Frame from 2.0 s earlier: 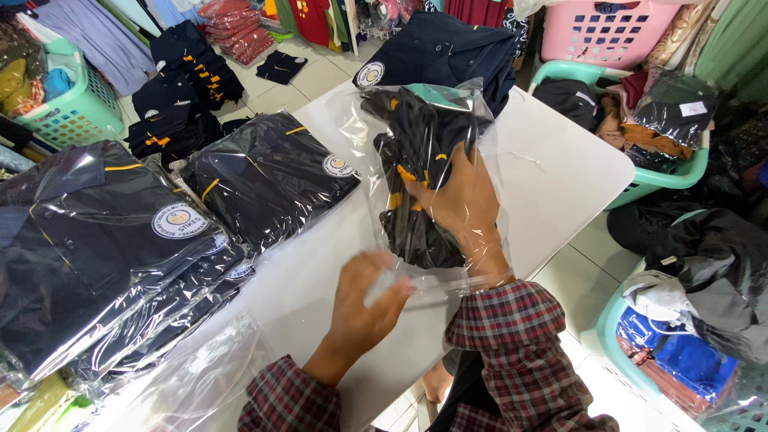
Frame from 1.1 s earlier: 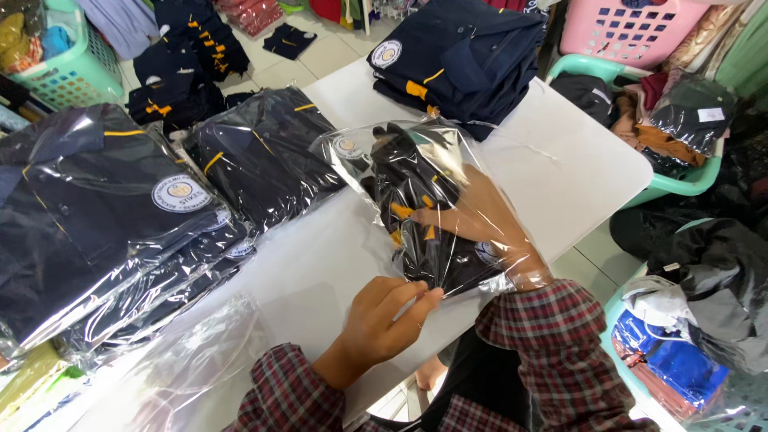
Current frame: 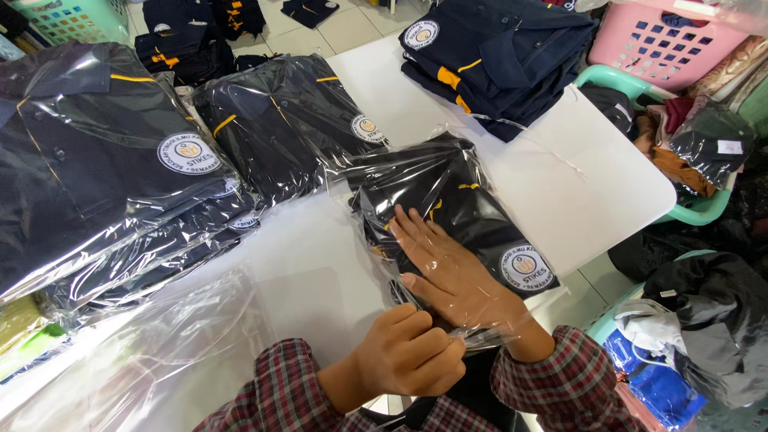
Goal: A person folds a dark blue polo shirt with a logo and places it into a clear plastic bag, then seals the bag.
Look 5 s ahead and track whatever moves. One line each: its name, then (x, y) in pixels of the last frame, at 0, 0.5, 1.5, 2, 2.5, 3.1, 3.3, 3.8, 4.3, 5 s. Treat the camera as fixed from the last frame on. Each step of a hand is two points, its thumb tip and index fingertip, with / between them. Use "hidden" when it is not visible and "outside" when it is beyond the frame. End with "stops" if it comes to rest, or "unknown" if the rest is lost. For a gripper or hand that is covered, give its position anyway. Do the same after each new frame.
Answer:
folded dark blue polo shirt: (446, 230) (444, 231) (437, 230) (439, 236) (444, 237) (431, 243) (431, 242) (469, 225) (439, 194) (430, 216)
clear plastic bag: (444, 236) (444, 238) (434, 234) (439, 242) (445, 242) (431, 247) (431, 245) (469, 217) (439, 181) (427, 202)
left hand: (458, 349)/(452, 353) (471, 349)/(468, 352) (464, 347)/(445, 369) (389, 226)/(383, 190) (369, 211)/(360, 176) (377, 321)/(402, 315) (384, 304)/(411, 312) (357, 262)/(367, 234) (379, 235)/(337, 165) (318, 151)/(317, 147)
right hand: (406, 279)/(393, 229) (430, 236)/(451, 190) (383, 256)/(381, 213) (404, 274)/(396, 235) (405, 330)/(390, 276) (539, 272)/(523, 249) (538, 268)/(523, 248) (572, 193)/(568, 212) (557, 140)/(530, 116) (551, 99)/(522, 98)

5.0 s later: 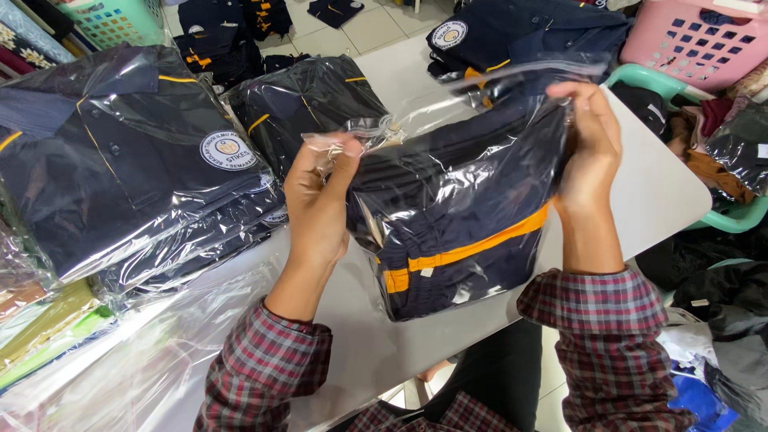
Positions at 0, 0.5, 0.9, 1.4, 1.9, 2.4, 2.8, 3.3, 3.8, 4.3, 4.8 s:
folded dark blue polo shirt: (458, 216) (452, 208) (452, 213) (442, 266) (440, 264) (445, 264) stops
clear plastic bag: (456, 202) (452, 195) (452, 198) (440, 256) (438, 256) (446, 258) stops
thin adhesive backing strip: hidden hidden hidden hidden hidden hidden hidden hidden hidden (494, 136) (478, 143)
left hand: (352, 150)/(351, 146) (386, 191)/(370, 156) (384, 180)/(366, 136) (382, 219)/(360, 191) (361, 207)/(336, 194) (458, 177)/(457, 170) (500, 156)/(499, 155) (502, 150)/(490, 157) (502, 145)/(490, 149) (480, 135)/(479, 130) (456, 140)/(459, 142)
right hand: (587, 102)/(556, 100) (551, 111)/(535, 108) (501, 170)/(511, 117) (518, 154)/(494, 156) (490, 157)/(476, 160) (498, 156)/(492, 154) (502, 160)/(497, 154) (502, 157)/(495, 155) (504, 161)/(496, 159) (500, 157)/(495, 152) (499, 152)/(493, 148)

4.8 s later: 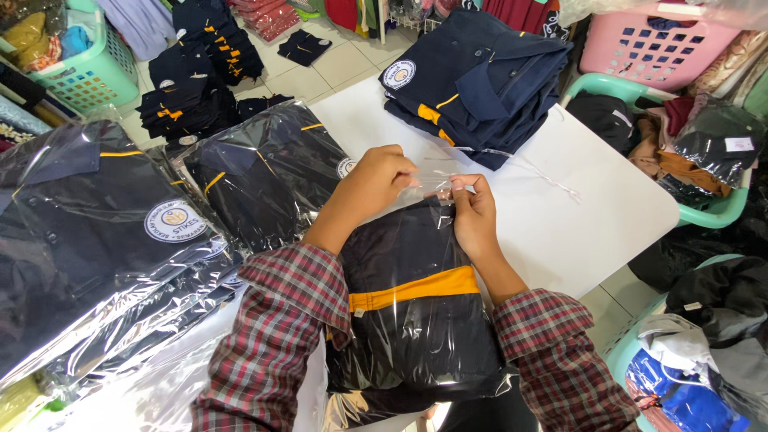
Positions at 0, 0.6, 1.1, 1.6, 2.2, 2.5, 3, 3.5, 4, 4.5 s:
thin adhesive backing strip: (430, 180) (391, 190) (343, 201) (286, 207) (244, 352) (245, 399) hidden hidden hidden hidden
left hand: (409, 178)/(412, 180) (366, 168)/(369, 167) (337, 191)/(334, 194) (269, 163)/(269, 167) (251, 323)/(258, 329) (246, 353)/(258, 365) (310, 246)/(300, 254) (302, 235)/(308, 232) (294, 238)/(302, 234) (291, 230)/(304, 229)
right hand: (453, 186)/(447, 182) (452, 187)/(448, 181) (454, 184)/(450, 179) (452, 185)/(449, 181) (462, 182)/(446, 186) (445, 191)/(440, 192) (433, 205)/(437, 203) (446, 205)/(452, 198) (451, 198)/(448, 194) (463, 181)/(448, 192)

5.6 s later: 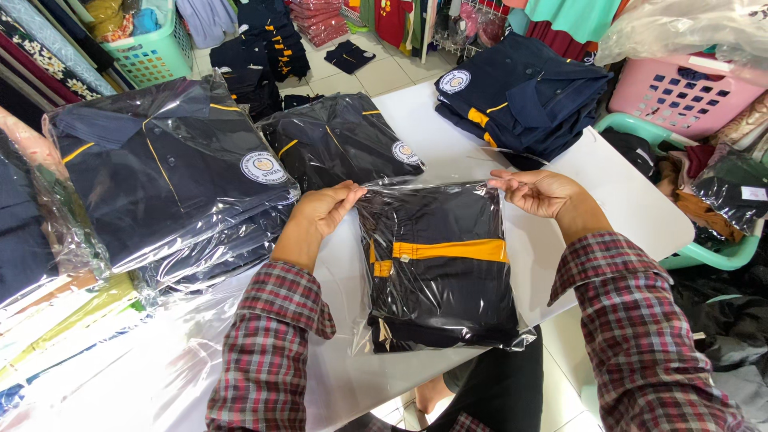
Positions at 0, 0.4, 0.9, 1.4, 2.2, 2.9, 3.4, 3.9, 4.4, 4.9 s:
folded dark blue polo shirt: (437, 266) (438, 268) (442, 276) (445, 278) (443, 270) (441, 266) (439, 274) (440, 273) (440, 264) (458, 230)
clear plastic bag: (437, 265) (438, 268) (442, 276) (445, 278) (443, 270) (441, 266) (439, 274) (440, 273) (440, 264) (458, 230)
left hand: (358, 194)/(354, 186) (360, 203)/(355, 191) (366, 218)/(355, 209) (368, 224)/(364, 225) (445, 246)/(428, 207) (443, 240)/(427, 208) (443, 243)/(428, 210) (407, 253)/(365, 250) (409, 261)/(390, 250) (380, 235)/(382, 214)
right hand: (503, 182)/(491, 175) (507, 188)/(497, 176) (502, 210)/(519, 195) (497, 215)/(523, 193) (448, 243)/(444, 212) (447, 243)/(443, 211) (447, 243)/(443, 211) (494, 255)/(520, 243) (492, 262)/(503, 251) (552, 246)/(539, 230)

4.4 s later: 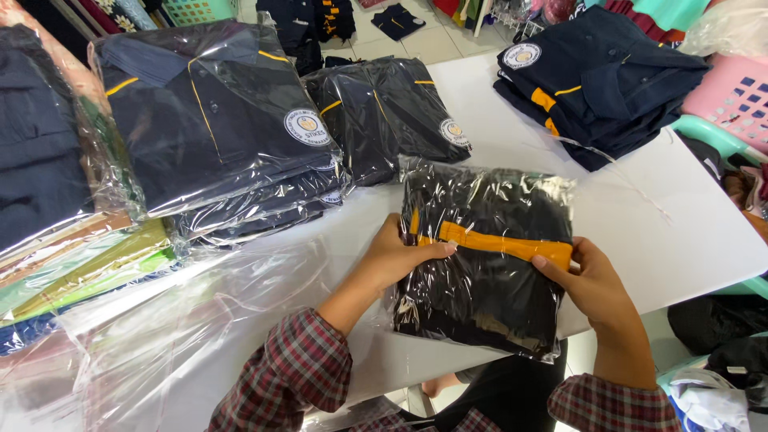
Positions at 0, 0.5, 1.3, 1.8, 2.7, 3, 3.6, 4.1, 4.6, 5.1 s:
folded dark blue polo shirt: (482, 257) (513, 224) (480, 256) (477, 252) (483, 252) (461, 125) (390, 100) (378, 108) (379, 97) (382, 94)
clear plastic bag: (482, 257) (513, 224) (480, 256) (477, 252) (483, 252) (461, 125) (390, 100) (378, 108) (379, 97) (382, 94)
thin adhesive backing strip: (310, 262) (310, 262) (310, 262) (310, 262) (310, 262) hidden hidden hidden hidden (305, 285)
left hand: (453, 250)/(431, 234) (427, 218)/(431, 196) (499, 271)/(485, 219) (498, 267)/(484, 220) (453, 282)/(406, 221) (424, 163)/(359, 82) (386, 70)/(369, 63) (383, 87)/(350, 69) (392, 87)/(369, 50) (289, 273)/(292, 264)
right hand: (539, 263)/(551, 253) (623, 258)/(604, 236) (497, 273)/(496, 226) (496, 272)/(492, 228) (532, 264)/(541, 253) (511, 147)/(519, 133) (417, 85)/(434, 58) (392, 91)/(379, 73) (396, 94)/(386, 66) (351, 341)/(340, 305)

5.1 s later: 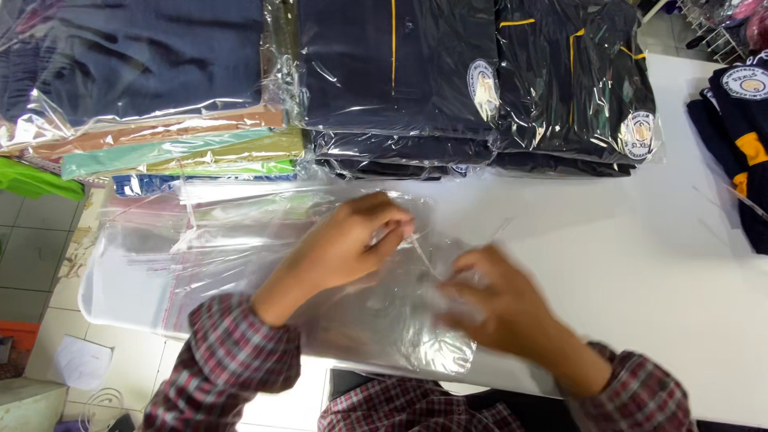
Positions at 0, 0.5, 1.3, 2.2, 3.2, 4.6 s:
clear plastic bag: (330, 282) (345, 290) (564, 188) (667, 182) (716, 163) (648, 194)
thin adhesive backing strip: (420, 252) (340, 232) stops
left hand: (410, 234)/(416, 225) (355, 281)/(359, 271) (499, 182)/(487, 178) (662, 189)/(636, 173) (620, 156)/(619, 158) (598, 247)/(624, 237)
right hand: (437, 322)/(441, 283) (465, 299)/(460, 300) (660, 166)/(649, 166) (662, 194)/(670, 190) (672, 196)/(729, 210) (638, 220)/(652, 209)

